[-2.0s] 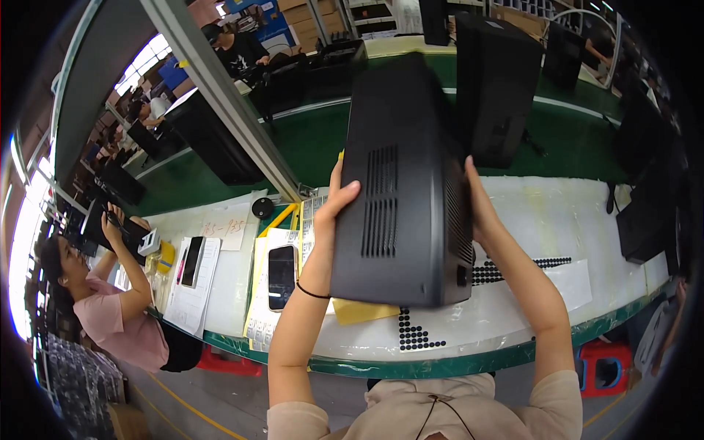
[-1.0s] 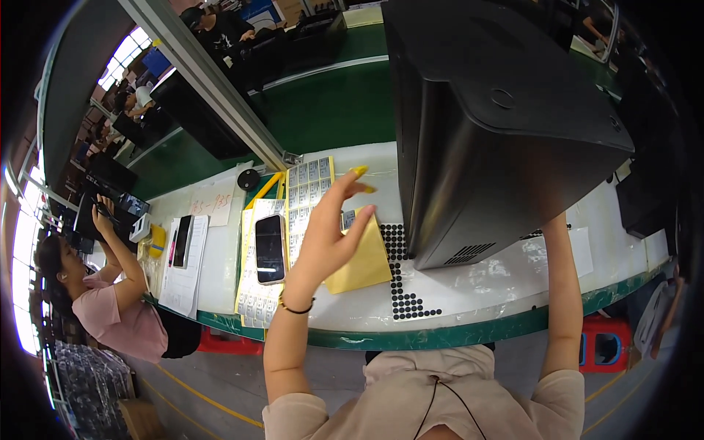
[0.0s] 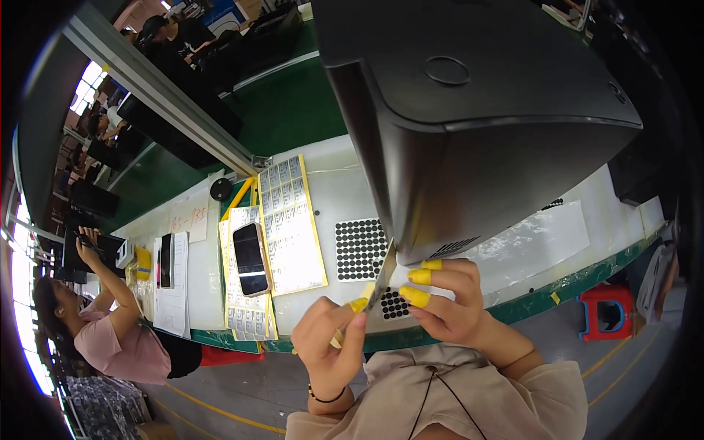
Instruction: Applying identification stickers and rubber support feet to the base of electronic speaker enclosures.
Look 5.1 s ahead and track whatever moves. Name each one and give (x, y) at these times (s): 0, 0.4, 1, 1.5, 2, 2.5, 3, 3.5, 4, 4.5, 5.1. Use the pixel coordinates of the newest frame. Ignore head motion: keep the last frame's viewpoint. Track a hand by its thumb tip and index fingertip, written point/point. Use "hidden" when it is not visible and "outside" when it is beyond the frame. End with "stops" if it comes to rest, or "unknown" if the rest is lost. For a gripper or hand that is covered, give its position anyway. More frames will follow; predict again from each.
black speaker enclosure: (468, 121) (468, 121) (468, 121) (468, 121) (468, 121) (468, 121) (468, 121) (455, 120) (483, 245) (486, 238) (491, 232)
yellow label backing sheet: (380, 280) (391, 300) (389, 321) (366, 309) (386, 321) (357, 301) (321, 263) stops
silver identification sticker: (385, 273) (391, 288) (399, 310) (372, 293) (398, 309) (402, 312) (619, 183) (522, 1) (550, 198) (526, 232) (538, 238)
left hand: (360, 313)/(353, 314) (388, 330)/(380, 325) (378, 323)/(373, 317) (336, 295)/(339, 295) (371, 314)/(369, 309) (305, 278)/(310, 280) (315, 207)/(207, 80) (440, 228)/outside outside outside outside
right hand: (412, 304)/(405, 296) (406, 301)/(402, 298) (403, 299)/(410, 299) (418, 304)/(431, 302) (403, 299)/(397, 290) (426, 311)/(431, 314) (662, 215)/(666, 205) unknown

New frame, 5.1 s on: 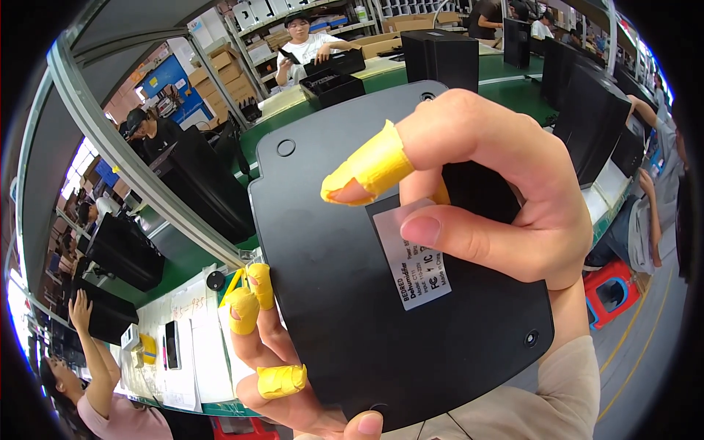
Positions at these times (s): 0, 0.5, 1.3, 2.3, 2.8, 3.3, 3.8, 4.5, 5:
black speaker enclosure: (396, 264) (404, 261) (375, 200) (362, 194) stops
silver identification sticker: (411, 255) (423, 252) (348, 140) (341, 129) (337, 125) stops
round black rubber foot: hidden hidden hidden hidden hidden hidden (447, 144) (415, 134) (432, 155)
round black rubber foot: hidden hidden hidden hidden hidden hidden (473, 131) (455, 132) (439, 133)
left hand: (343, 395)/(271, 379) (368, 401)/(258, 331) (310, 229)/(273, 157) (345, 342)/(339, 330) (387, 362)/(390, 342) (382, 348)/(384, 328) (398, 344)/(388, 330) (399, 348)/(391, 332) (366, 344)/(354, 329)
right hand: (412, 227)/(375, 184) (406, 238)/(375, 196) (560, 149)/(555, 110) (385, 343)/(378, 339) (391, 337)/(391, 331) (408, 319)/(409, 314) (477, 134)/(480, 126) (430, 140)/(437, 122) (438, 141)/(452, 131)

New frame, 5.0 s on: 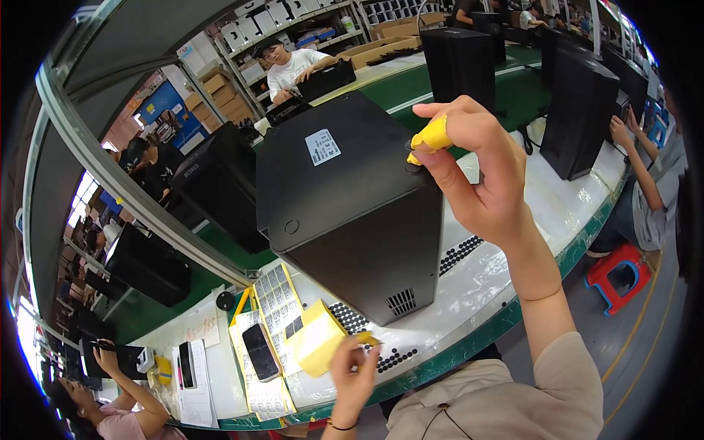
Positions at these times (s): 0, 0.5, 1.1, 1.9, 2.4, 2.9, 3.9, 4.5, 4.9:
black speaker enclosure: (354, 209) (354, 209) (354, 209) (354, 209) (354, 209) (354, 209) (354, 209) (348, 199) (340, 176)
silver identification sticker: (322, 146) (322, 146) (322, 146) (322, 146) (322, 146) (322, 146) (322, 146) (319, 145) (300, 133)
round black rubber foot: (412, 165) hidden hidden (408, 170) (408, 170) (408, 170) (408, 170) (399, 166) (376, 144)
round black rubber foot: (410, 145) (431, 143) (431, 146) (341, 95) (343, 99) hidden hidden (346, 97) hidden
left hand: (373, 350)/(360, 337) (268, 230)/(241, 208) (274, 230)/(267, 209) (302, 261)/(261, 247) (304, 257)/(269, 248) (219, 214)/(177, 196) (263, 137)/(260, 85) (418, 300)/(434, 285) (425, 256)/(436, 234)
right hand: (412, 152)/(422, 142) (439, 148)/(437, 136) (438, 150)/(440, 137) (342, 92)/(352, 89) (346, 97)/(359, 99) (330, 98)/(312, 88) (337, 96)/(320, 83) (440, 153)/(404, 130) (396, 125)/(376, 112)

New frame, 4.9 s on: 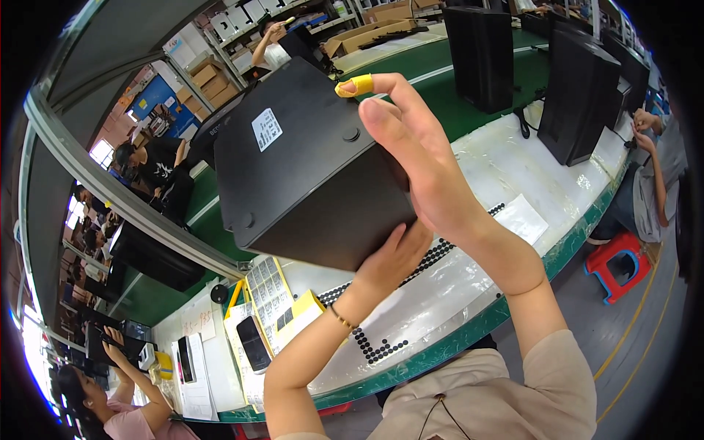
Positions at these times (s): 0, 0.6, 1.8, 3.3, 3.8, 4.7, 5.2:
black speaker enclosure: (313, 170) (369, 98) (333, 103) stops
black speaker enclosure: (207, 137) (207, 137) (261, 146) (265, 144) (281, 176) (291, 198) (283, 196)
silver identification sticker: (266, 129) (359, 67) (303, 53) (303, 53) (303, 53) (303, 53) hidden
round black rubber foot: (246, 220) (356, 119) hidden hidden hidden hidden hidden
left hand: (413, 248)/(424, 224) (411, 193)/(429, 175) (397, 252)/(399, 231) (256, 225)/(270, 211) (266, 217)/(297, 201) (255, 238)/(265, 222) (277, 234)/(223, 217)
right hand: (363, 115)/(345, 100) (415, 85)/(412, 73) (285, 83)/(297, 68) (296, 88)/(308, 75) (347, 171)/(352, 122) (356, 160)/(357, 145) (342, 158)/(337, 156)

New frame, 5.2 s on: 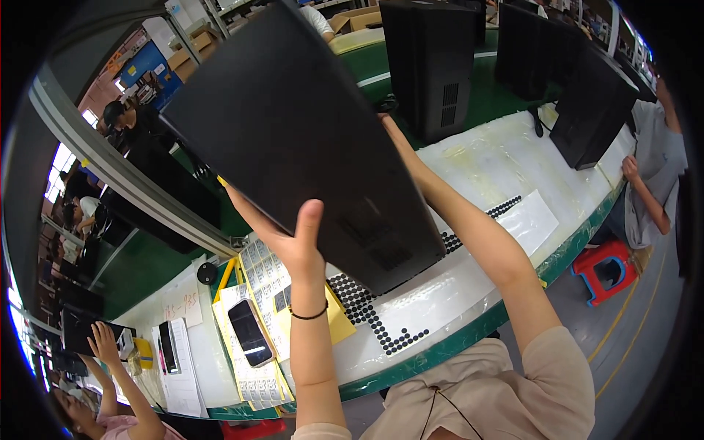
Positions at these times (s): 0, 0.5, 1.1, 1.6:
black speaker enclosure: (313, 154) (391, 169) (394, 187) (394, 187)
left hand: (315, 198)/(233, 174) (414, 239)/(293, 183) (396, 331)/(390, 306) (396, 350)/(399, 333)
right hand: (376, 123)/(366, 120) (411, 165)/(404, 158) (415, 332)/(413, 327) (411, 334)/(410, 326)

